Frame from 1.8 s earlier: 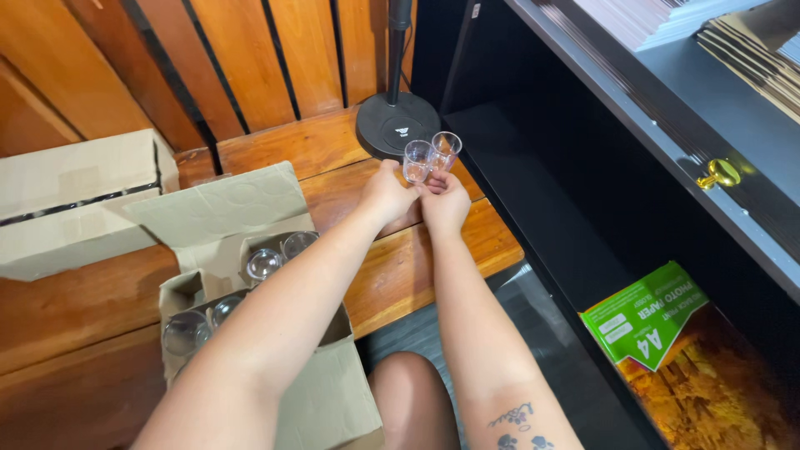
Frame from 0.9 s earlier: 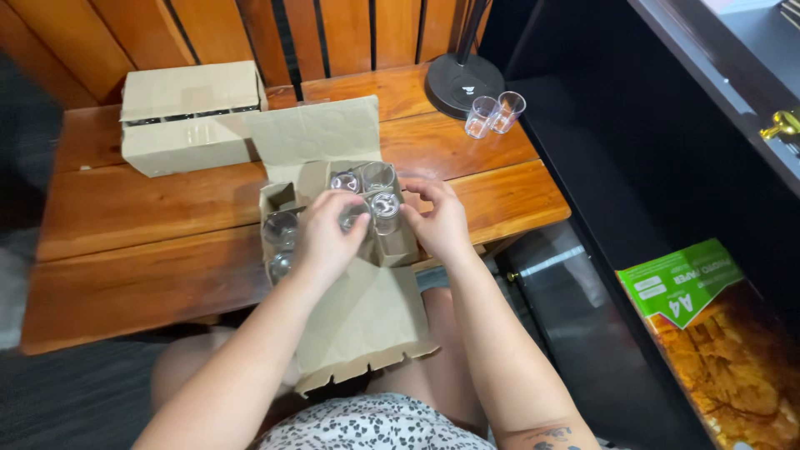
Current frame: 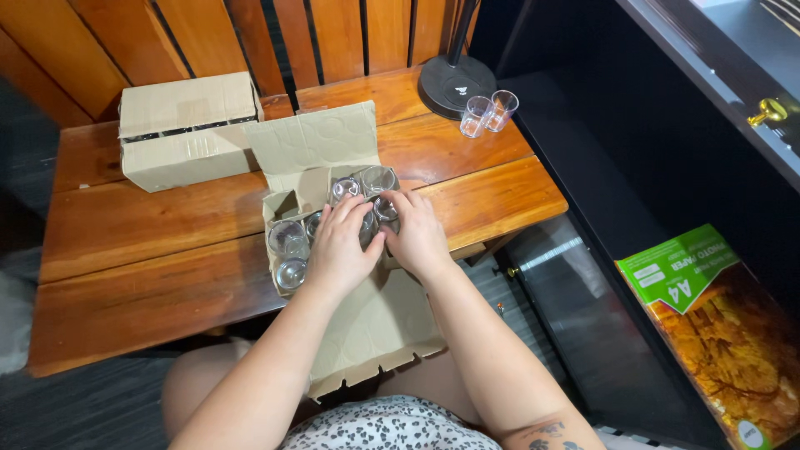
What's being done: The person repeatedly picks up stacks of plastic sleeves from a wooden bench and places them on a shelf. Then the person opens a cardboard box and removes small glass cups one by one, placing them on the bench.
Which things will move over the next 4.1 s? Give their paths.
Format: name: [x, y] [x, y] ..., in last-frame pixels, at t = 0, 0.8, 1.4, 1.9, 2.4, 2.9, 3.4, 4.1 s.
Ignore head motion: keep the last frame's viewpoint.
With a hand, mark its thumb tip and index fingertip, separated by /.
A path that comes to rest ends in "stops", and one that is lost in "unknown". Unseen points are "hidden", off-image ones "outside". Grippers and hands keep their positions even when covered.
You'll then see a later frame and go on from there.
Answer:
small clear glass cup: [386, 209] [387, 211] [387, 212] [386, 213] [387, 215] [388, 214] [412, 200] [432, 185]
left hand: [383, 236]/[372, 207] [384, 238]/[372, 207] [384, 239]/[372, 207] [385, 239]/[372, 207] [384, 239]/[372, 207] [377, 225]/[371, 205] [385, 210]/[383, 192] [423, 190]/[408, 173]
right hand: [386, 233]/[383, 197] [385, 233]/[382, 196] [384, 236]/[383, 198] [385, 236]/[383, 198] [385, 237]/[383, 198] [385, 237]/[386, 198] [391, 221]/[409, 178] [417, 205]/[448, 173]

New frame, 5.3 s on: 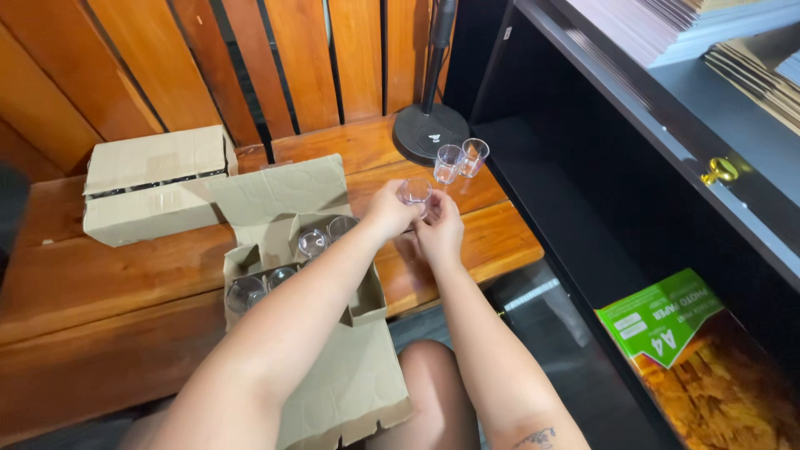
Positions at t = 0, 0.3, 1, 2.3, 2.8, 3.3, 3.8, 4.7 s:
small clear glass cup: [415, 196] [419, 181] [422, 164] stops
small clear glass cup: [291, 311] [291, 311] [291, 311] [291, 311] [291, 311] [261, 298] stops
left hand: [424, 210]/[408, 184] [429, 198]/[412, 170] [434, 178]/[417, 158] [404, 214]/[399, 197] [305, 262]/[307, 251] [307, 273]/[299, 259] [298, 267]/[301, 261] [298, 269]/[304, 263]
right hand: [412, 214]/[429, 191] [416, 198]/[433, 178] [422, 180]/[432, 173] [413, 208]/[419, 204] [359, 254]/[365, 245] [319, 299]/[326, 258] stops

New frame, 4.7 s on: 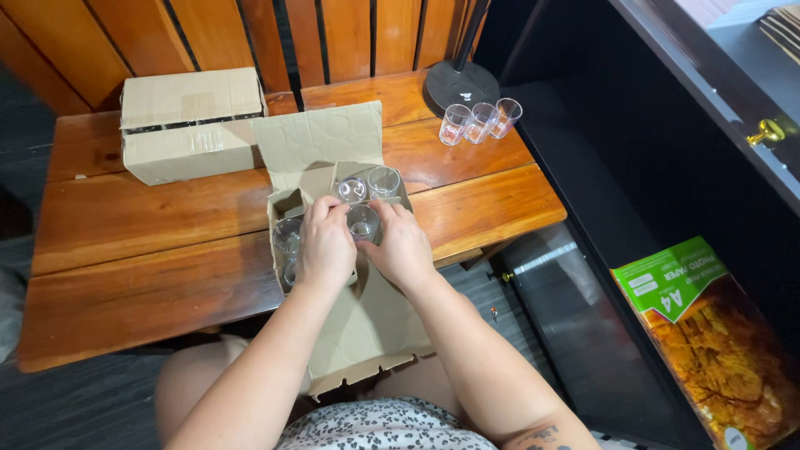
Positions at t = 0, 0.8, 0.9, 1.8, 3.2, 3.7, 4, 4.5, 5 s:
small clear glass cup: [362, 224] [387, 213] [394, 208] [513, 168] [518, 134] stops
left hand: [344, 216]/[348, 211] [368, 209]/[367, 190] [384, 204]/[383, 185] [496, 168]/[503, 157] [502, 163]/[502, 138] [502, 166]/[500, 140] [510, 168]/[501, 145] [475, 192]/[480, 176] [321, 212]/[320, 198]
right hand: [362, 248]/[372, 208] [371, 235]/[391, 203] [382, 226]/[406, 197] [500, 177]/[532, 162] [509, 142]/[536, 130] [509, 143]/[536, 132] [517, 152]/[543, 135] [481, 170]/[489, 157] [375, 205]/[379, 190]

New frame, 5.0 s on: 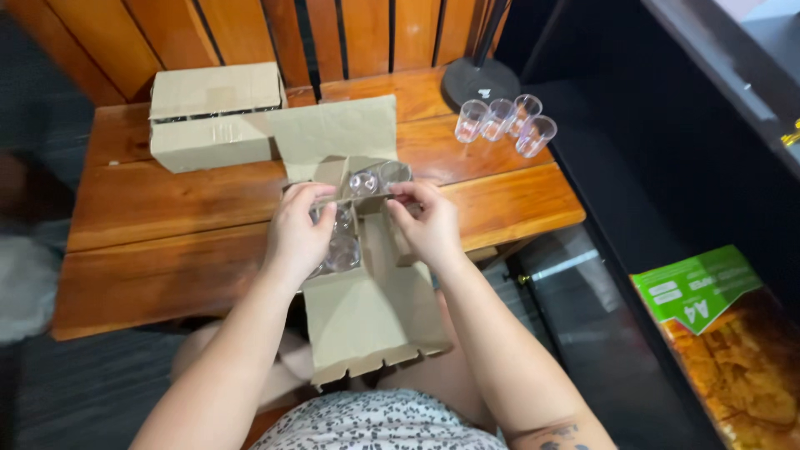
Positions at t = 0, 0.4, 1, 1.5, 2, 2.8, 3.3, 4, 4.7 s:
small clear glass cup: [340, 254] [340, 254] [342, 250] [341, 249] [353, 219] [429, 201] [490, 179] [512, 145] [515, 139]
left hand: [335, 207]/[334, 192] [330, 273]/[331, 236] [328, 273]/[328, 239] [333, 272]/[328, 236] [354, 244]/[344, 198] [431, 223]/[415, 183] [495, 198]/[488, 160] [516, 165]/[499, 143] [514, 162]/[499, 150]
right hand: [388, 201]/[393, 187] [359, 263]/[353, 233] [357, 265]/[353, 238] [354, 269]/[353, 238] [361, 244]/[364, 201] [417, 227]/[440, 181] [482, 198]/[508, 165] [510, 162]/[534, 138] [510, 156]/[530, 148]

